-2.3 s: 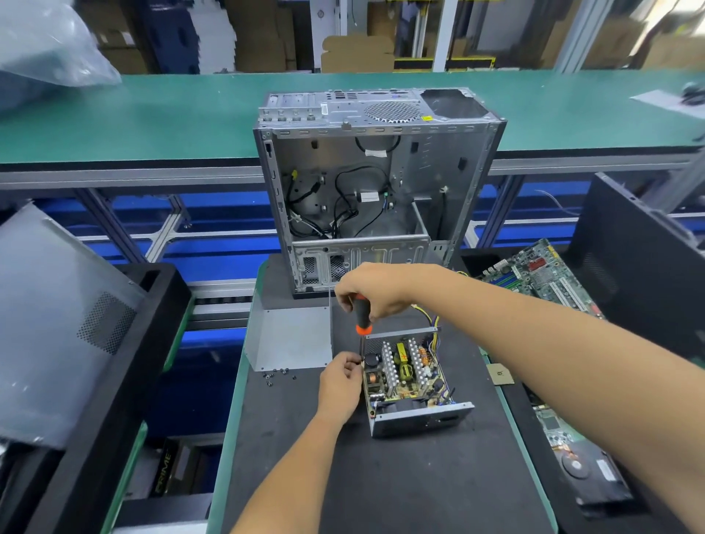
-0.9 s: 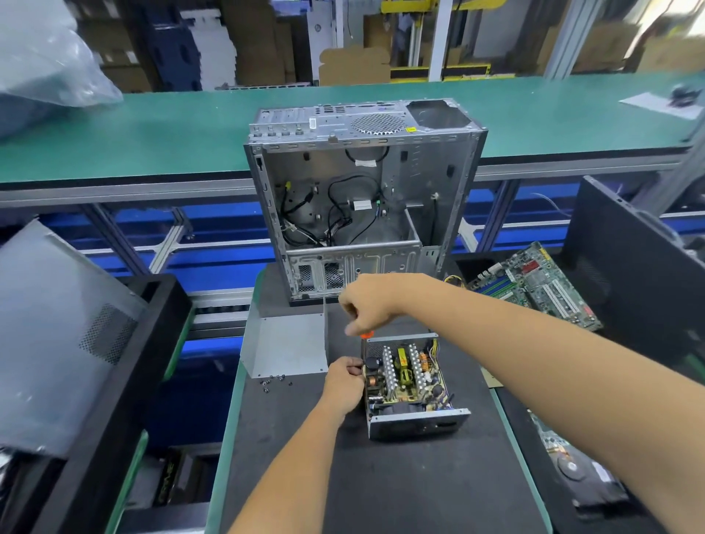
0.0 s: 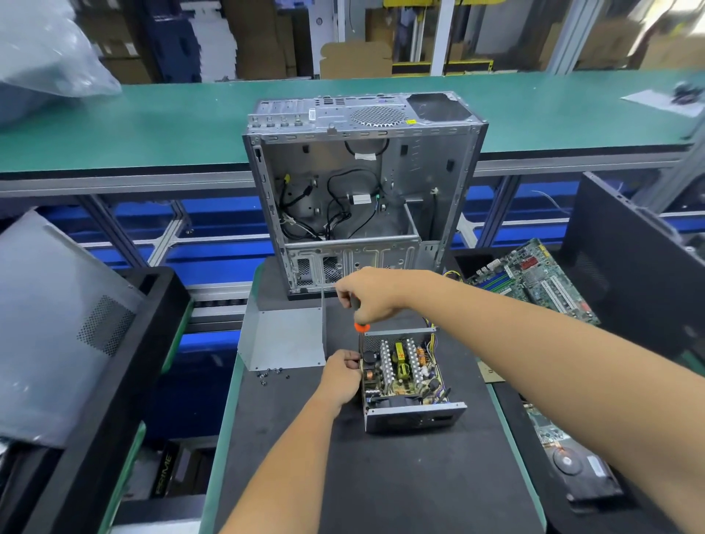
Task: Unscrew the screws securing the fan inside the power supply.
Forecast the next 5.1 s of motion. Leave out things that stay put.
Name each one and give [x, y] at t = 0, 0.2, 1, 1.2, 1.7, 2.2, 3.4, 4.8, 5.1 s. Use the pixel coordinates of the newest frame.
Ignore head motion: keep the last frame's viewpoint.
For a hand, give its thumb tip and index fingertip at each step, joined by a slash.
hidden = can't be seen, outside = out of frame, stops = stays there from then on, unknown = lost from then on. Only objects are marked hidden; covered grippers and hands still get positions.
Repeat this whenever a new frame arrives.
right hand: [356, 313]/[355, 304] [347, 300]/[357, 298] [345, 297]/[357, 297] [362, 312]/[346, 307] [355, 314]/[350, 306] [350, 312]/[362, 304] [359, 317]/[351, 305] [359, 324]/[348, 317] [352, 312]/[359, 313]

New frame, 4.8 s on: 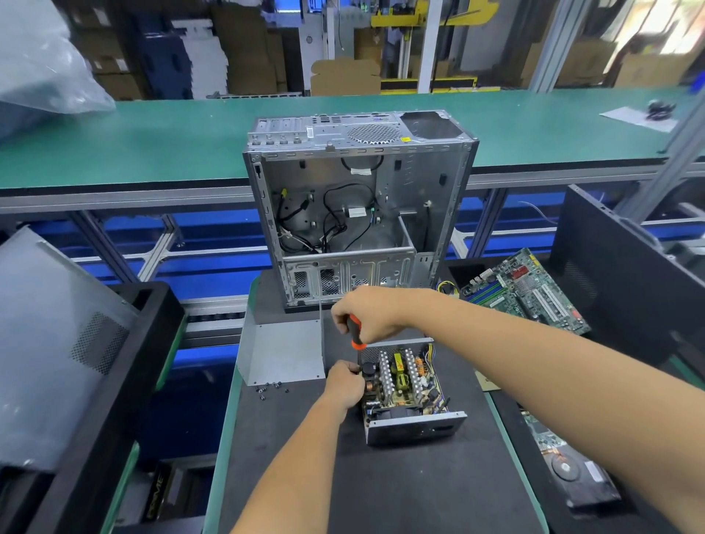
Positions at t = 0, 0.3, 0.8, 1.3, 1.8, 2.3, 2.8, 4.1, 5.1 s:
orange and black screwdriver: [358, 341] [360, 343] [364, 332] [363, 334] [370, 348] [364, 360] [374, 360] [485, 356] [485, 361]
left hand: [352, 379]/[357, 367] [352, 379]/[358, 367] [350, 375]/[354, 364] [351, 377]/[355, 375] [334, 392]/[341, 395] [259, 399]/[273, 402] [268, 390]/[273, 391] [433, 346]/[431, 337] [433, 349]/[438, 349]
right hand: [359, 336]/[348, 329] [352, 324]/[358, 324] [361, 317]/[365, 317] [359, 316]/[363, 316] [369, 330]/[373, 323] [362, 343]/[366, 334] [372, 345]/[375, 334] [476, 335]/[488, 335] [481, 344]/[490, 341]

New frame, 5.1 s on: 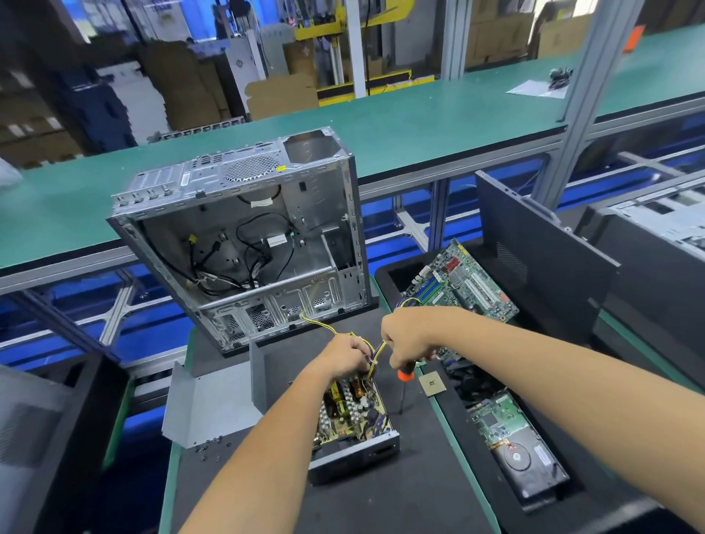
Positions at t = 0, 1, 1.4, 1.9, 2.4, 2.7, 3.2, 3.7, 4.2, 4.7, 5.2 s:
orange and black screwdriver: [405, 374] [401, 373] [399, 374] [402, 376] [402, 379] [403, 378] [391, 378] [391, 378] [364, 348] stops
left hand: [366, 367]/[370, 366] [363, 341]/[364, 344] [377, 365]/[373, 345] [373, 371]/[387, 356] [376, 380]/[384, 359] [383, 363]/[368, 357] [334, 358]/[310, 362] [326, 359]/[330, 362] [344, 367]/[336, 371] stops
right hand: [399, 357]/[408, 352] [393, 356]/[401, 349] [388, 358]/[398, 352] [393, 360]/[403, 354] [396, 360]/[406, 355] [396, 362]/[406, 355] [381, 364]/[389, 360] [383, 363]/[391, 358] [363, 330]/[375, 328] [360, 333]/[368, 326] [362, 333]/[366, 325]

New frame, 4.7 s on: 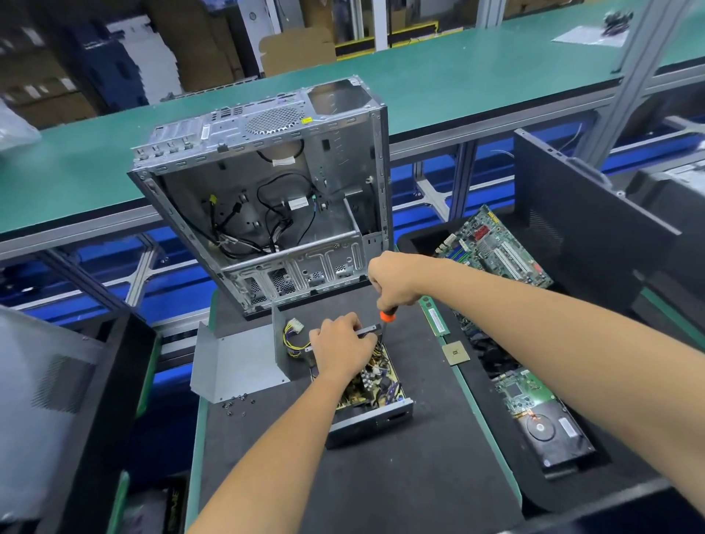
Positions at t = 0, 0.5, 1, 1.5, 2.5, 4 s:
orange and black screwdriver: [387, 315] [388, 316] [386, 318] [377, 321] [374, 324] [378, 319]
right hand: [386, 299]/[395, 292] [389, 299]/[394, 291] [387, 303]/[392, 294] [365, 298]/[375, 301] [358, 308]/[364, 297] [376, 307]/[362, 296]

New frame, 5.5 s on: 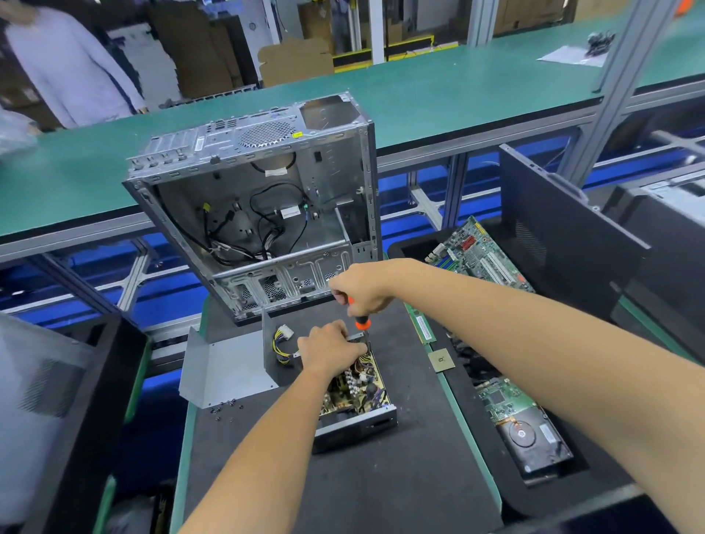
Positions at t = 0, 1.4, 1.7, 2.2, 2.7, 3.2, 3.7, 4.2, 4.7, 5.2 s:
orange and black screwdriver: [362, 323] [365, 324] [366, 322] [363, 325] [365, 323] [366, 321] [369, 325] [373, 319] [382, 311] [395, 288]
left hand: [360, 344]/[345, 341] [359, 343]/[345, 340] [359, 343]/[346, 339] [359, 343]/[347, 340] [359, 344]/[346, 341] [360, 343]/[346, 340] [360, 342]/[345, 338] [360, 343]/[346, 339] [358, 345]/[351, 332] [381, 338]/[373, 332]
right hand: [356, 308]/[351, 299] [355, 314]/[356, 300] [361, 310]/[355, 293] [358, 308]/[353, 301] [367, 312]/[353, 303] [367, 312]/[357, 302] [362, 314]/[366, 304] [365, 300]/[378, 298] [372, 282]/[387, 285] [399, 252]/[410, 258]

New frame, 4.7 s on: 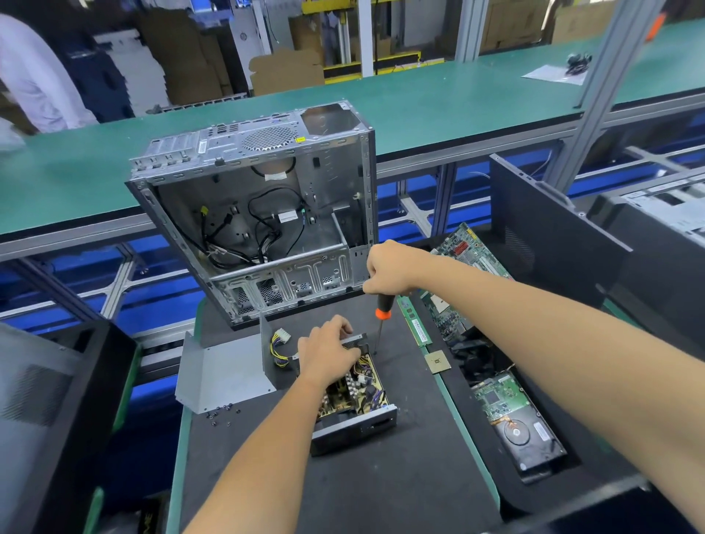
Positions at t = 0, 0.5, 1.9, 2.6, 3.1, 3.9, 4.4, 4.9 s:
orange and black screwdriver: [383, 312] [396, 289] [251, 340] [259, 345] [284, 358] [281, 386] [287, 388] [286, 392]
left hand: [358, 346]/[350, 333] [381, 339]/[372, 333] [199, 427]/[217, 423] [204, 422]/[213, 421] [250, 383]/[252, 387] [296, 417]/[297, 422] [303, 418]/[301, 416] [302, 418]/[300, 418]
right hand: [373, 283]/[388, 285] [400, 254]/[410, 260] [256, 348]/[269, 337] [261, 350]/[280, 338] [292, 362]/[294, 353] [275, 384]/[281, 373] [278, 389]/[280, 376] [275, 395]/[282, 378]

